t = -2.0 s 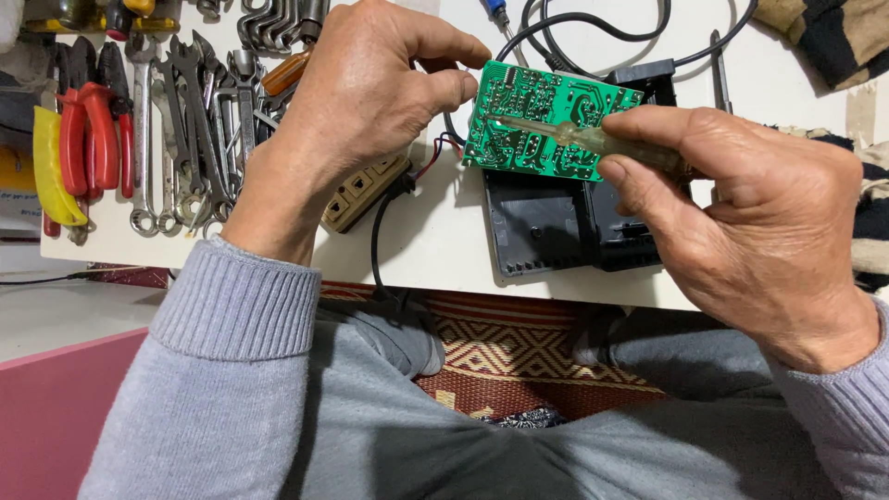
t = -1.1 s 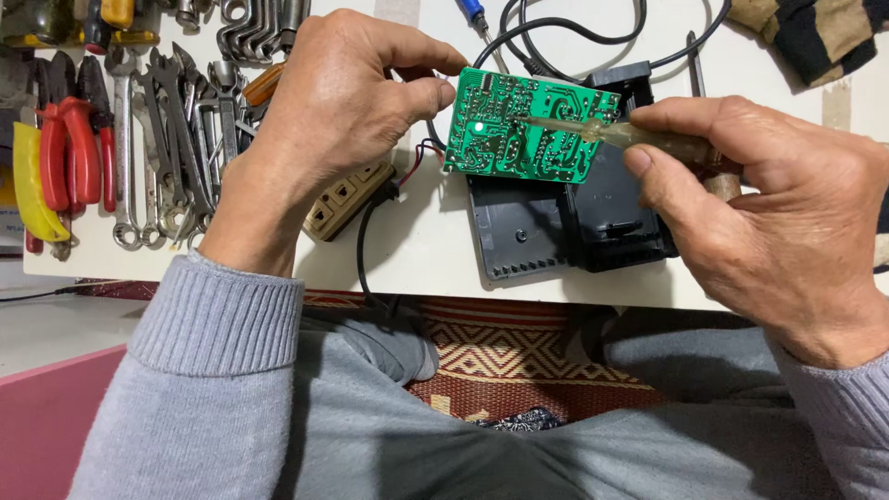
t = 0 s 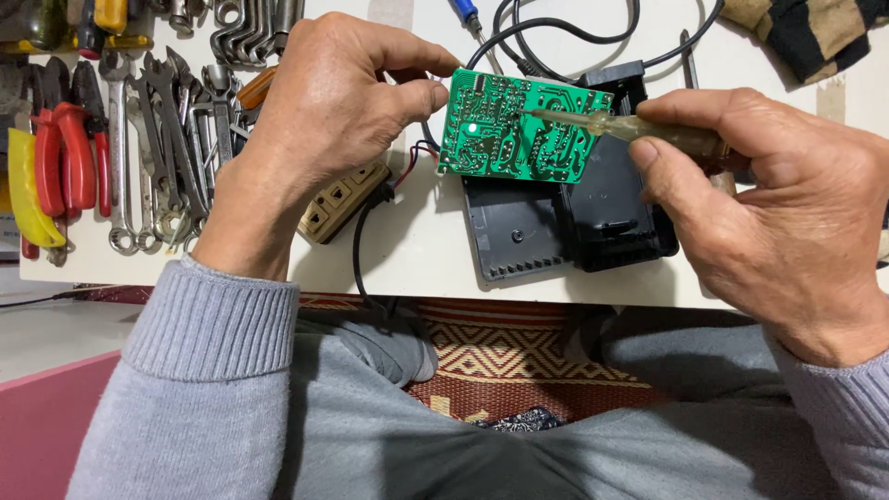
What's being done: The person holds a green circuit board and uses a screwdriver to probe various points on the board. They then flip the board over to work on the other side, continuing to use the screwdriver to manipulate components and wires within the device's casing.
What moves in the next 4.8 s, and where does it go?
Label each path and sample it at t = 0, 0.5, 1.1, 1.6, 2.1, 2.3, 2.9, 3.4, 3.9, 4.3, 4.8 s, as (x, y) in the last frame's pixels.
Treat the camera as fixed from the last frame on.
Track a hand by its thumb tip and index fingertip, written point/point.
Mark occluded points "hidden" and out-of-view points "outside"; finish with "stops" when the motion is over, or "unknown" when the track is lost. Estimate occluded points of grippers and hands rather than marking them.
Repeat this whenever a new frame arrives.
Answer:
clear-handled tester screwdriver: (628, 128) (629, 128) (616, 123) (591, 111) (597, 118) (604, 127) (604, 140) (600, 151) (586, 158) stops
right hand: (648, 133)/(650, 101) (647, 133)/(647, 102) (628, 131)/(632, 94) (608, 118)/(611, 96) (611, 125)/(613, 99) (614, 132)/(616, 102) (619, 146)/(615, 121) (619, 156)/(616, 131) (601, 167)/(603, 139) stops

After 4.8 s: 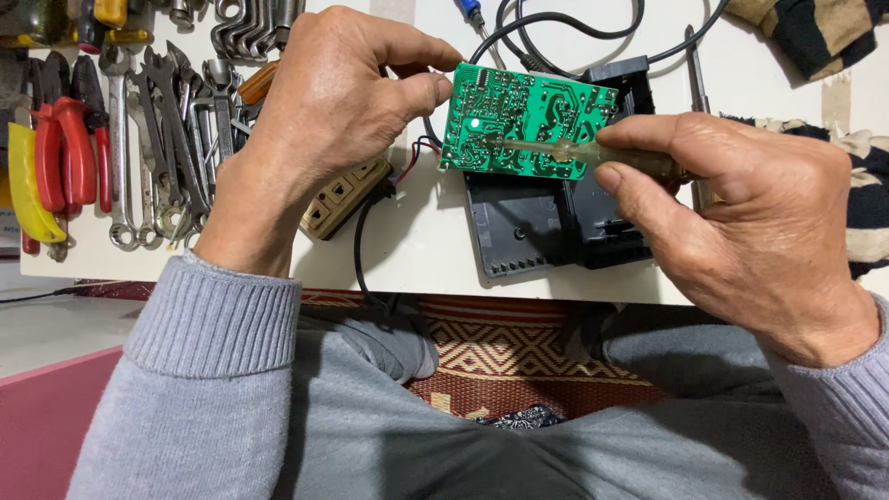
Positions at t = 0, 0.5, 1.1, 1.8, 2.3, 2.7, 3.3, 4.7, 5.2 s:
clear-handled tester screwdriver: (589, 154) (592, 156) (596, 151) (602, 152) (614, 145) (636, 140) (621, 115) (588, 103) (586, 105)
left hand: (439, 77)/(458, 66) (438, 80)/(457, 63) (440, 82)/(457, 65) (440, 78)/(445, 79) (438, 71)/(450, 78) (441, 67)/(455, 70) stops
right hand: (604, 161)/(608, 135) (605, 163)/(609, 137) (607, 160)/(613, 133) (616, 162)/(614, 132) (631, 151)/(627, 131) (658, 143)/(653, 114) (635, 123)/(638, 95) (599, 114)/(605, 82) (600, 115)/(602, 88)

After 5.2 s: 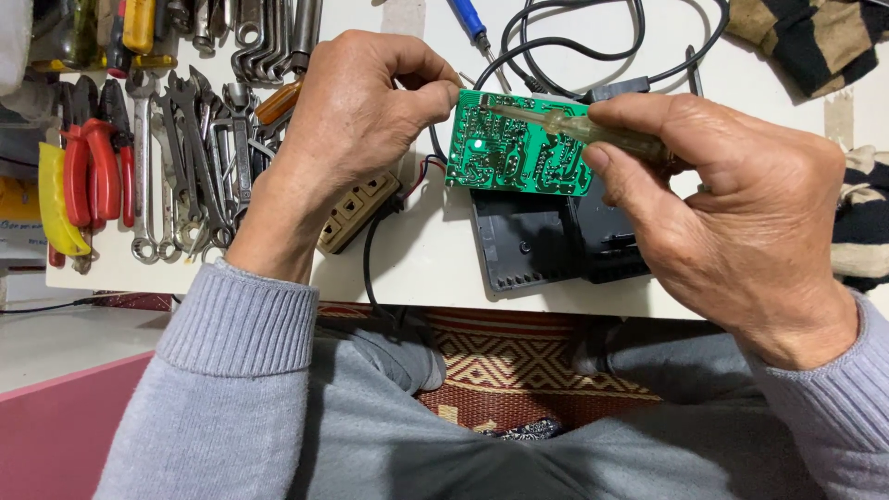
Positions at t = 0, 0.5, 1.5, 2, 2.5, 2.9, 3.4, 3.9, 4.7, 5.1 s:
clear-handled tester screwdriver: (583, 128) (589, 128) (671, 99) (632, 106) (624, 130) (615, 185) (603, 217) (563, 199) (540, 206) (536, 204)
left hand: (443, 92)/(460, 93) (443, 92)/(457, 96) (486, 141)/(516, 130) (430, 148)/(451, 144) (455, 229)/(475, 221) (405, 162)/(410, 170) (430, 166)/(436, 170) (444, 137)/(450, 144) (438, 145)/(449, 146) (440, 144)/(450, 143)
right hand: (597, 137)/(598, 112) (604, 136)/(605, 110) (691, 113)/(692, 68) (653, 128)/(660, 77) (643, 150)/(648, 102) (618, 200)/(631, 165) (605, 223)/(615, 189) (570, 217)/(591, 186) (534, 220)/(545, 194) (531, 216)/(540, 192)

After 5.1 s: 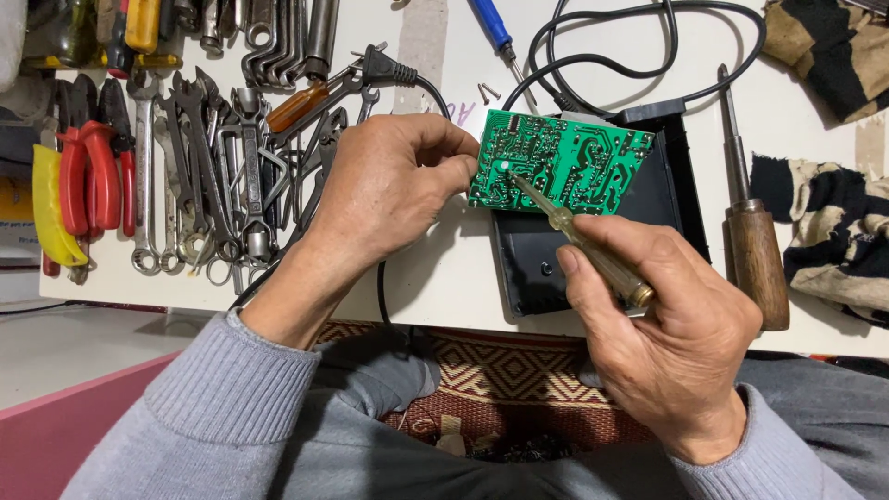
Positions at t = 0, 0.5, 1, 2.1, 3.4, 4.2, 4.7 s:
clear-handled tester screwdriver: (579, 236) (581, 236) (585, 237) (610, 234) (636, 247) (665, 264) (648, 256)
right hand: (573, 248)/(585, 224) (573, 249)/(585, 226) (579, 252)/(588, 226) (602, 242)/(615, 222) (626, 254)/(641, 232) (645, 265)/(669, 242) (635, 258)/(646, 234)

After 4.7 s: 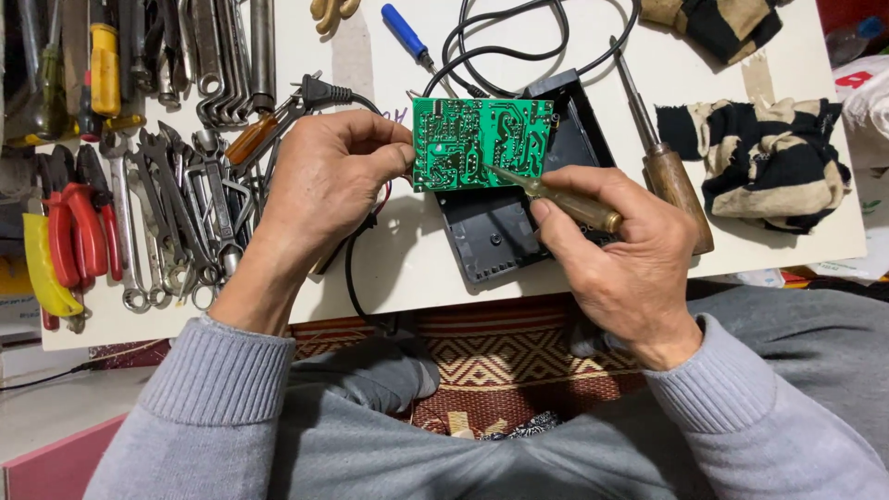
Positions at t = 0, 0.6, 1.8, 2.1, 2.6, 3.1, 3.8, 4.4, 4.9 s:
green and white circuit board: (481, 144) (479, 145) (494, 156) (509, 152) (511, 132) (501, 152) (492, 195) (498, 212) (496, 213)
clear-handled tester screwdriver: (553, 197) (596, 177) (684, 142) (684, 143) (670, 156) (593, 185) (605, 193) (619, 191) (629, 190)
left hand: (409, 154)/(416, 151) (408, 152)/(415, 145) (427, 168)/(436, 160) (454, 163)/(463, 153) (450, 131)/(473, 121) (470, 145)/(461, 146) (518, 263)/(506, 282) (514, 282)/(509, 282) (508, 330)/(514, 323)
right hand: (543, 201)/(547, 179) (577, 177)/(587, 157) (664, 141)/(687, 127) (663, 141)/(686, 127) (648, 157)/(663, 138) (575, 196)/(579, 173) (581, 201)/(583, 181) (605, 198)/(610, 177) (617, 196)/(621, 175)

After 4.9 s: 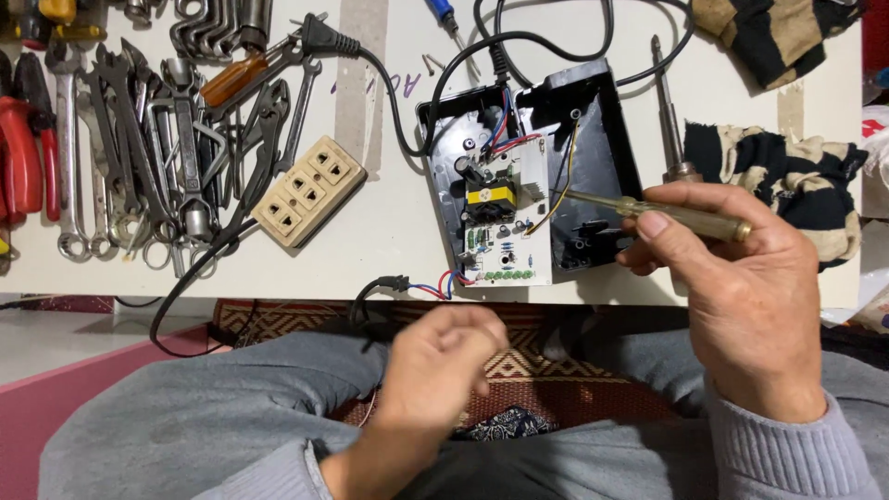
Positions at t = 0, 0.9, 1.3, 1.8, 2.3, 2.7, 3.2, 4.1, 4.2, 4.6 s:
clear-handled tester screwdriver: (656, 212) (653, 231) (649, 233) (637, 231) (664, 232) (655, 242) (647, 240) (669, 241) (663, 244) (652, 249)
left hand: (495, 339)/(502, 333) (467, 293)/(451, 290) (437, 281)/(455, 297) (452, 280)/(463, 284) (472, 285)/(474, 294) (488, 296)/(485, 304) (502, 306)/(495, 322) (510, 317)/(501, 318) stops
right hand: (642, 217)/(649, 194) (648, 227)/(651, 218) (642, 230)/(644, 218) (630, 233)/(627, 218) (666, 227)/(662, 223) (653, 233)/(657, 230) (645, 235)/(645, 228) (662, 238)/(665, 227) (657, 239)/(662, 227) (647, 247)/(646, 237)

